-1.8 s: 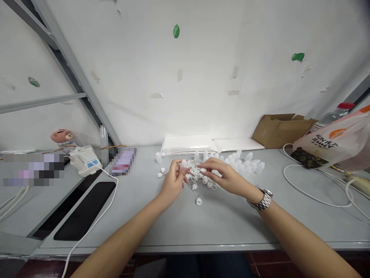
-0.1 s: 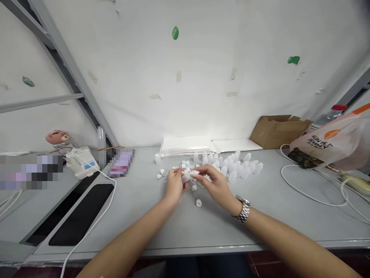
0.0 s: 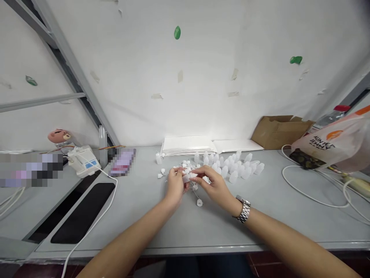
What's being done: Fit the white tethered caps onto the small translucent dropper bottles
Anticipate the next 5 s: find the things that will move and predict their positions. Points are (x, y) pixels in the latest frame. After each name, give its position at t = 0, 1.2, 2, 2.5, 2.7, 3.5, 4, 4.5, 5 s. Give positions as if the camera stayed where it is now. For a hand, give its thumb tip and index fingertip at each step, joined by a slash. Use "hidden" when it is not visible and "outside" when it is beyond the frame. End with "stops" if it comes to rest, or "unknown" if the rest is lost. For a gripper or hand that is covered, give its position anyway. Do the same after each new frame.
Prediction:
small translucent dropper bottle: (186, 178) (187, 174) (194, 179) (192, 175) (192, 175) (195, 179) (196, 179) (195, 181) (196, 177)
white tethered cap: (193, 175) (205, 165) (202, 174) (203, 170) (203, 171) (203, 173) (204, 176) (203, 175) (200, 173)
left hand: (183, 165)/(183, 170) (189, 167)/(192, 172) (200, 180)/(195, 178) (196, 174)/(195, 174) (195, 174)/(196, 178) (200, 180)/(199, 177) (202, 179)/(203, 173) (201, 183)/(202, 166) (193, 181)/(199, 176)
right hand: (195, 177)/(192, 174) (205, 166)/(204, 164) (205, 174)/(202, 173) (204, 170)/(202, 170) (204, 172)/(202, 170) (206, 174)/(202, 171) (208, 177)/(202, 179) (205, 175)/(204, 178) (201, 172)/(207, 183)

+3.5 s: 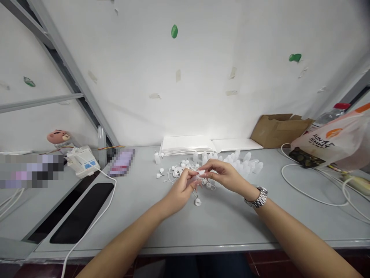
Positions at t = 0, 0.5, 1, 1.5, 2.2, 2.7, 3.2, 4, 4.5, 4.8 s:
small translucent dropper bottle: (193, 178) (194, 178) (193, 180) (194, 177) (175, 167) (180, 169) (184, 174) (187, 172) stops
white tethered cap: (201, 172) (202, 175) (201, 175) (199, 173) (177, 161) (183, 163) (188, 168) (191, 167) stops
white tethered cap: (198, 202) (198, 202) (198, 202) (198, 202) (198, 202) (195, 178) hidden hidden hidden hidden
left hand: (198, 179)/(197, 177) (200, 179)/(202, 172) (199, 183)/(200, 165) (192, 181)/(198, 175) (183, 164)/(183, 163) (187, 167)/(186, 167) (191, 173)/(190, 169) (187, 173)/(192, 165) stops
right hand: (204, 173)/(200, 171) (206, 177)/(200, 178) (203, 175)/(202, 178) (199, 171)/(205, 182) (200, 201)/(193, 196) (197, 182)/(194, 177) (200, 174)/(196, 173) (205, 165)/(203, 165) (204, 167)/(201, 167) (204, 167)/(202, 168)

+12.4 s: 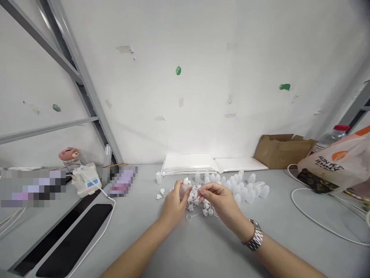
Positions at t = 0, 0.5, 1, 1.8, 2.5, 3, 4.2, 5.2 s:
small translucent dropper bottle: (183, 189) (193, 194) stops
white tethered cap: (186, 181) (198, 189) stops
left hand: (189, 188)/(188, 187) (195, 195)/(196, 187) (195, 196)/(197, 188) (194, 195)/(197, 189) stops
right hand: (201, 190)/(199, 192) (207, 180)/(210, 191) (206, 181)/(210, 192) (205, 181)/(209, 192) (205, 183)/(207, 191) (208, 179)/(209, 186) (206, 182)/(207, 190) (205, 184)/(206, 191)

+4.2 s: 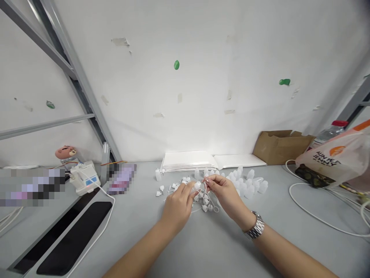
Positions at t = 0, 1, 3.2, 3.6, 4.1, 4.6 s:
small translucent dropper bottle: (194, 190) (194, 191) (147, 175) stops
white tethered cap: (198, 185) (198, 187) (147, 171) stops
left hand: (193, 192)/(196, 185) (192, 193)/(195, 187) (148, 181)/(147, 168) (141, 171)/(139, 161) (186, 189)/(188, 186) (191, 196)/(193, 196)
right hand: (206, 178)/(207, 186) (205, 180)/(206, 187) (209, 175)/(206, 176) (215, 183)/(218, 182) (213, 183)/(216, 183) (214, 185)/(214, 183)

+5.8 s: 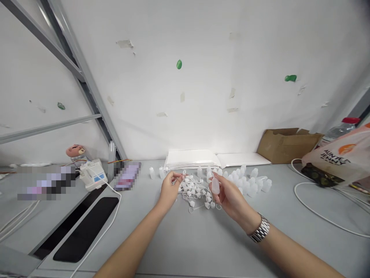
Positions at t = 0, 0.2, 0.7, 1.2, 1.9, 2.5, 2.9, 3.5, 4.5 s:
small translucent dropper bottle: (215, 186) (211, 189) (205, 193) (205, 193) (201, 191) (200, 185) (201, 188) (201, 190) (207, 182)
white tethered cap: hidden hidden hidden hidden (188, 178) (195, 180) (195, 181) (195, 183) hidden
left hand: (184, 175)/(182, 177) (184, 173)/(180, 176) (186, 182)/(190, 182) (186, 180)/(187, 181) (187, 177)/(188, 174) (193, 182)/(196, 177) (194, 182)/(194, 176) (197, 184)/(197, 182) (174, 177)/(170, 178)
right hand: (213, 173)/(211, 182) (208, 177)/(208, 186) (203, 183)/(202, 189) (204, 182)/(201, 189) (202, 187)/(201, 190) (200, 187)/(199, 196) (201, 186)/(195, 192) (204, 185)/(199, 195) (207, 179)/(204, 184)

